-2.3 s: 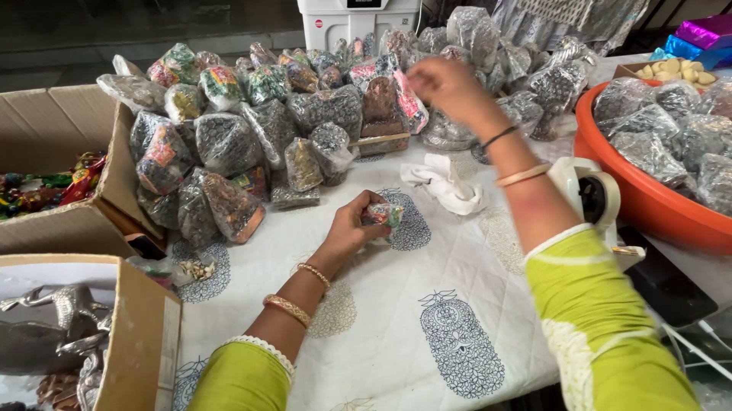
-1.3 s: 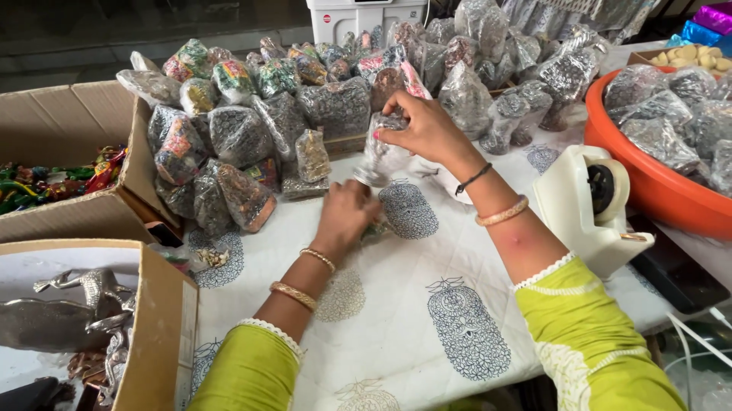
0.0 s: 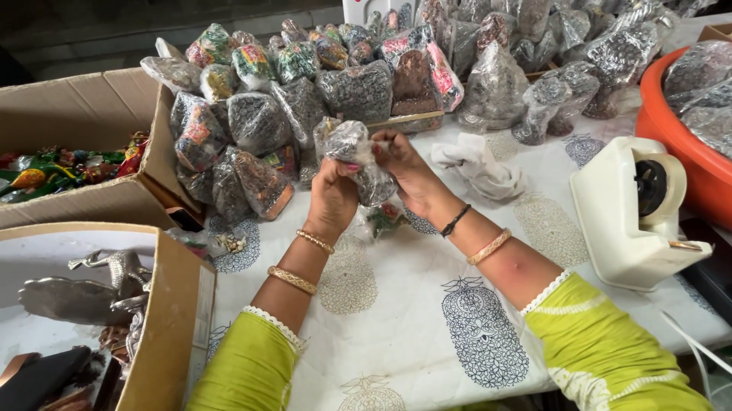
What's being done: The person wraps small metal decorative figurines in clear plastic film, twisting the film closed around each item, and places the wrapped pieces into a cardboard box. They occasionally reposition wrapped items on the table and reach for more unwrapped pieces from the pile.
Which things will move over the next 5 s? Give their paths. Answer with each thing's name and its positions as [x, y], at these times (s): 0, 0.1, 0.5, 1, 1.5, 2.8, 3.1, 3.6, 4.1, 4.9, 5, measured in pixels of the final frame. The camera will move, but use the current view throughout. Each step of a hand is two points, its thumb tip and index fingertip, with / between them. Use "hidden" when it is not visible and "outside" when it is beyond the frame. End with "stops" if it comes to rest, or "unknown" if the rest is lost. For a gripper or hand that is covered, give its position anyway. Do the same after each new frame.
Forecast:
plastic-wrapped silver pedestal figurine: [356, 160] [355, 163] [374, 146] [379, 166] [389, 185] [380, 179] [388, 185] [408, 196] [407, 199] [417, 194] [420, 194]
left hand: [342, 167]/[341, 174] [344, 168]/[351, 152] [357, 179]/[350, 114] [371, 169]/[373, 161] [382, 206]/[372, 196] [380, 186]/[369, 173] [384, 193]/[375, 179] [394, 211]/[404, 186] [390, 211]/[397, 192] [405, 204]/[408, 185] [404, 203]/[408, 185]
right hand: [376, 153]/[373, 140] [375, 158]/[361, 146] [386, 150]/[386, 141] [380, 163]/[387, 153] [389, 179]/[380, 166] [378, 173]/[383, 164] [388, 177]/[378, 165] [405, 195]/[393, 185] [396, 192]/[386, 188] [444, 169]/[449, 146] [489, 193]/[492, 169]

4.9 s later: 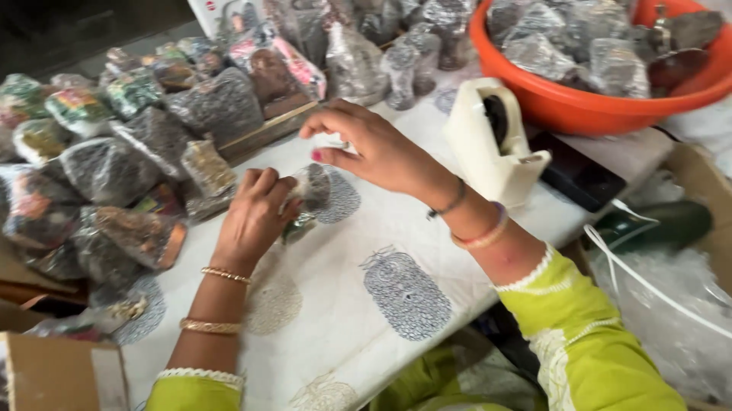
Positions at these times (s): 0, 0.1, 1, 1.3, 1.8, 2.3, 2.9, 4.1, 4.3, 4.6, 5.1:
strip of clear tape: hidden hidden [519, 151] [520, 146] [526, 165] [521, 176] [342, 187] [290, 192] hidden hidden hidden
left hand: [299, 201]/[295, 182] [298, 201]/[295, 183] [293, 203]/[292, 190] [292, 203]/[291, 191] [291, 205]/[291, 192] [285, 213]/[287, 197] [288, 212]/[290, 196] [289, 219]/[291, 201] [292, 224]/[296, 203] [290, 221]/[294, 201] [287, 217]/[290, 200]
right hand: [310, 157]/[308, 134] [355, 166]/[352, 143] [521, 149]/[521, 151] [529, 144]/[531, 145] [524, 176]/[537, 164] [517, 181]/[520, 184] [339, 192]/[344, 193] [296, 194]/[294, 185] [294, 187]/[295, 188] [294, 173]/[295, 172] [300, 209]/[293, 192]

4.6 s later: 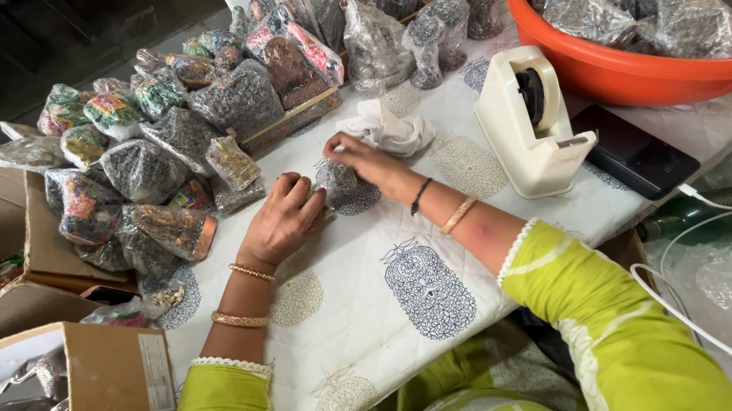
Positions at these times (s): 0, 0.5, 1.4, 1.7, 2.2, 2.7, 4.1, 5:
plastic-wrapped silver pedestal figurine: [333, 182] [330, 184] [309, 183] [312, 153] [305, 166] [309, 134] [450, 68] [475, 54]
crumpled white cloth: [389, 130] [389, 130] [389, 130] [389, 130] [389, 130] [386, 177] [385, 227] [392, 236]
left hand: [318, 212]/[321, 192] [315, 208]/[317, 191] [317, 191]/[294, 162] [308, 182]/[289, 146] [316, 178]/[313, 178] [321, 150]/[313, 143] [444, 97]/[439, 84] [458, 106]/[464, 96]
right hand: [322, 163]/[323, 161] [329, 199]/[321, 182] [333, 190]/[314, 166] [336, 167]/[323, 156] [331, 171]/[323, 153] [364, 185]/[359, 163] [385, 212]/[391, 207] [373, 231]/[392, 211]

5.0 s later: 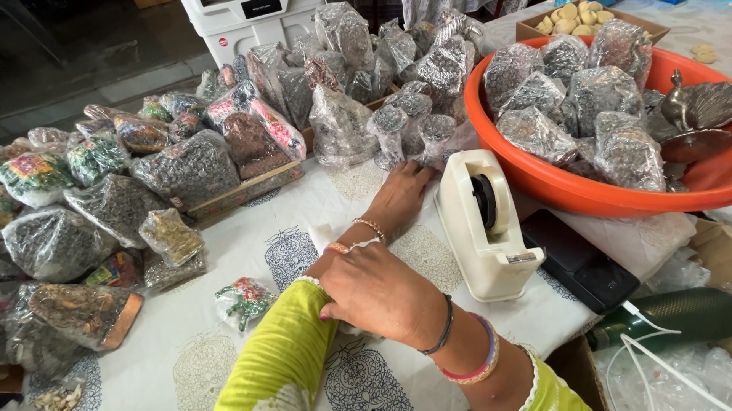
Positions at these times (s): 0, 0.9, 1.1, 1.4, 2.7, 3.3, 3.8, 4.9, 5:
plastic-wrapped silver pedestal figurine: [388, 135] [399, 136] [385, 141] [342, 191] [275, 270] stops
crumpled white cloth: [349, 320] [362, 320] [362, 303] stops
left hand: [426, 182]/[432, 172] [398, 142]/[411, 120] [395, 150]/[404, 121] [347, 193]/[329, 144] [288, 279]/[279, 249] [284, 278]/[278, 253] [283, 285]/[269, 257] [285, 280]/[276, 255] [286, 281]/[276, 257]
right hand: [327, 319]/[349, 297] [276, 260]/[320, 246] [306, 199]/[323, 192] [375, 136]/[368, 137] [303, 271]/[308, 247] [298, 282]/[277, 237] [312, 252]/[294, 246] [288, 253]/[288, 237] [289, 251]/[286, 239]

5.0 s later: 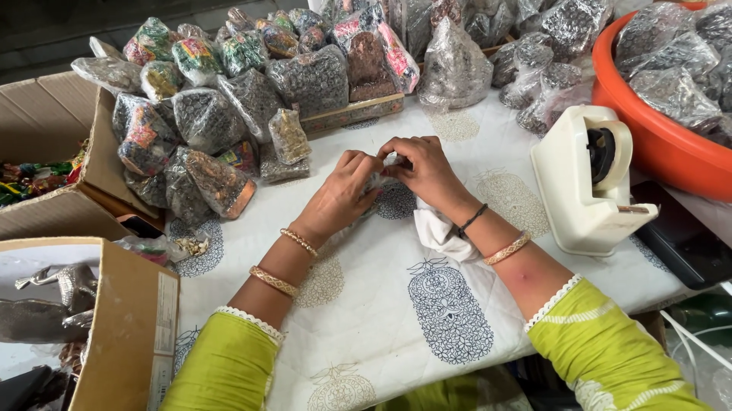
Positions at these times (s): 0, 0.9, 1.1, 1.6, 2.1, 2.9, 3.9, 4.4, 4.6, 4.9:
plastic-wrapped silver pedestal figurine: [385, 174] [384, 177] [389, 179] [399, 180] [403, 180] [412, 181] [393, 178] [393, 176] [395, 176] [400, 177]
left hand: [380, 195]/[379, 170] [387, 194]/[374, 168] [383, 193]/[378, 176] [388, 200]/[386, 183] [388, 202]/[394, 184] [391, 199]/[394, 184] [388, 194]/[383, 163] [390, 192]/[389, 163] [390, 192]/[391, 166] [389, 193]/[393, 175]
right hand: [385, 171]/[384, 159] [390, 178]/[385, 165] [395, 184]/[396, 167] [393, 171]/[392, 152] [393, 177]/[390, 168] [409, 169]/[401, 157] [392, 188]/[395, 168] [390, 176]/[402, 171] [394, 171]/[397, 162] [394, 168]/[398, 152]

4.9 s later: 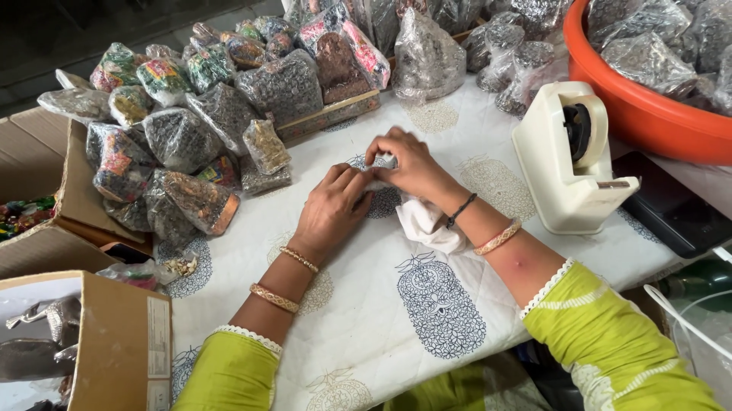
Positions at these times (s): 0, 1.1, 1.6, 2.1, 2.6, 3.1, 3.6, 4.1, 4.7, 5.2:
right hand: [373, 169]/[374, 153] [381, 167]/[384, 160] [383, 174]/[375, 155] [386, 180]/[379, 170] [389, 172]/[374, 160] [389, 178]/[385, 176] [382, 182]/[384, 170] [382, 177]/[375, 163] [380, 167]/[375, 159] [441, 136]/[447, 132]

